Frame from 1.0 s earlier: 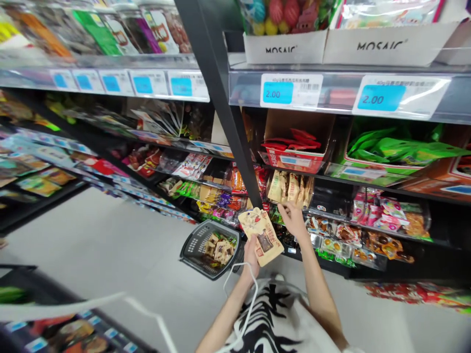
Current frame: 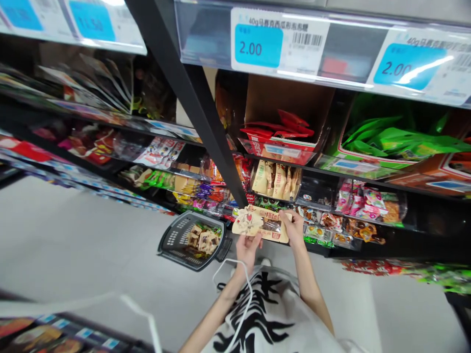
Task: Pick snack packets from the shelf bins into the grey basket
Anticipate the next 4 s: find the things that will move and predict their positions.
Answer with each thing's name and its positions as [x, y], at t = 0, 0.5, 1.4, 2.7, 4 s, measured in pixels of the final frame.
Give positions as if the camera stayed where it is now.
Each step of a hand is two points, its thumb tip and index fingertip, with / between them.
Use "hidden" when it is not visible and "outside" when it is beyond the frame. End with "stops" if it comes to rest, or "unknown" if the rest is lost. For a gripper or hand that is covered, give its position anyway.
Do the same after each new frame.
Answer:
beige snack pouch with brown window: [261, 225] [258, 233] [288, 186] [290, 187] hidden
left hand: [261, 233]/[256, 231] [252, 233]/[253, 229] [258, 244]/[260, 238] [254, 245]/[259, 242] [168, 290]/[176, 283]
right hand: [280, 212]/[280, 216] [268, 235]/[271, 239] [290, 189]/[293, 193] [296, 171]/[297, 171] [181, 284]/[174, 286]

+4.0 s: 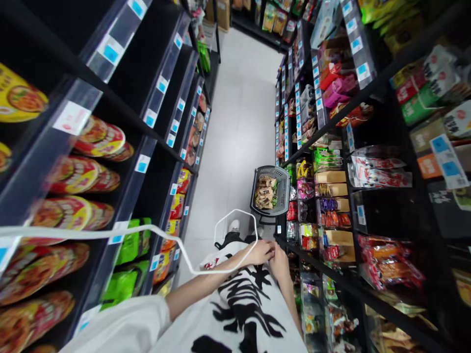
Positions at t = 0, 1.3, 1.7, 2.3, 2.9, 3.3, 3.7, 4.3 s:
left hand: [273, 253]/[275, 252] [278, 202]/[273, 200] [256, 202]/[250, 199] [247, 198]/[243, 195] [248, 198]/[245, 198] [248, 197]/[245, 198] [247, 197]/[244, 199] [248, 202]/[244, 204]
right hand: [273, 255]/[268, 244] [294, 202]/[292, 200] [276, 201]/[276, 201] [273, 199]/[275, 195] [272, 198]/[272, 197] [266, 205]/[271, 200] [266, 205]/[268, 203] [264, 207]/[266, 206]

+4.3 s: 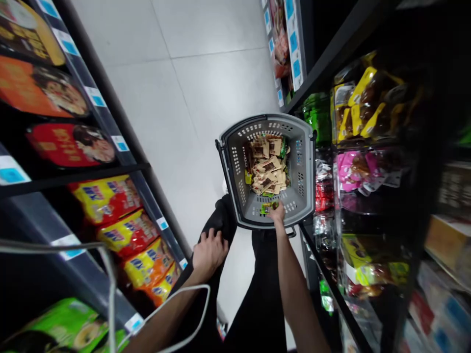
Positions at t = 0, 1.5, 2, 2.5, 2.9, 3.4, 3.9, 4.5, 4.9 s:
small green snack packet: [272, 206] hidden outside outside hidden hidden hidden hidden hidden
small green snack packet: [266, 209] hidden outside hidden hidden hidden hidden hidden hidden

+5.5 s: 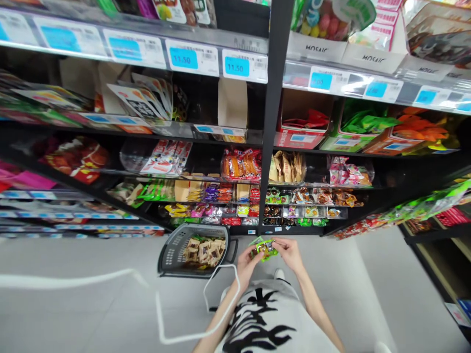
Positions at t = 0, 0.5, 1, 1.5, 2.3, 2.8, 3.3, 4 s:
small green snack packet: [267, 248] [272, 252] [275, 257] [271, 256] [283, 225] [274, 199] hidden hidden
small green snack packet: [255, 246] [261, 257] [262, 254] [259, 256] [257, 262] [251, 265] [253, 253] [259, 250]
left hand: [264, 252]/[262, 248] [271, 257]/[267, 260] [270, 258]/[270, 265] [266, 256]/[268, 263] [261, 261]/[263, 265] [255, 263]/[257, 266] [256, 256]/[249, 246] [256, 248]/[255, 241]
right hand: [272, 244]/[270, 241] [273, 249]/[276, 241] [275, 247]/[280, 244] [273, 248]/[277, 246] [287, 223]/[288, 224] [279, 200]/[279, 198] unknown

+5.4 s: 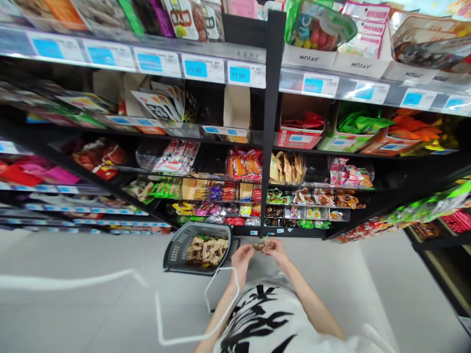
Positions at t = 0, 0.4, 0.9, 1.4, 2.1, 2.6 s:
small green snack packet: [258, 246] [263, 258] [266, 249] [267, 252] [264, 247] [260, 245]
left hand: [254, 249]/[252, 247] [253, 256]/[257, 258] [256, 256]/[256, 256] [262, 259]/[267, 255] [255, 249]/[255, 252] [251, 249]/[257, 255]

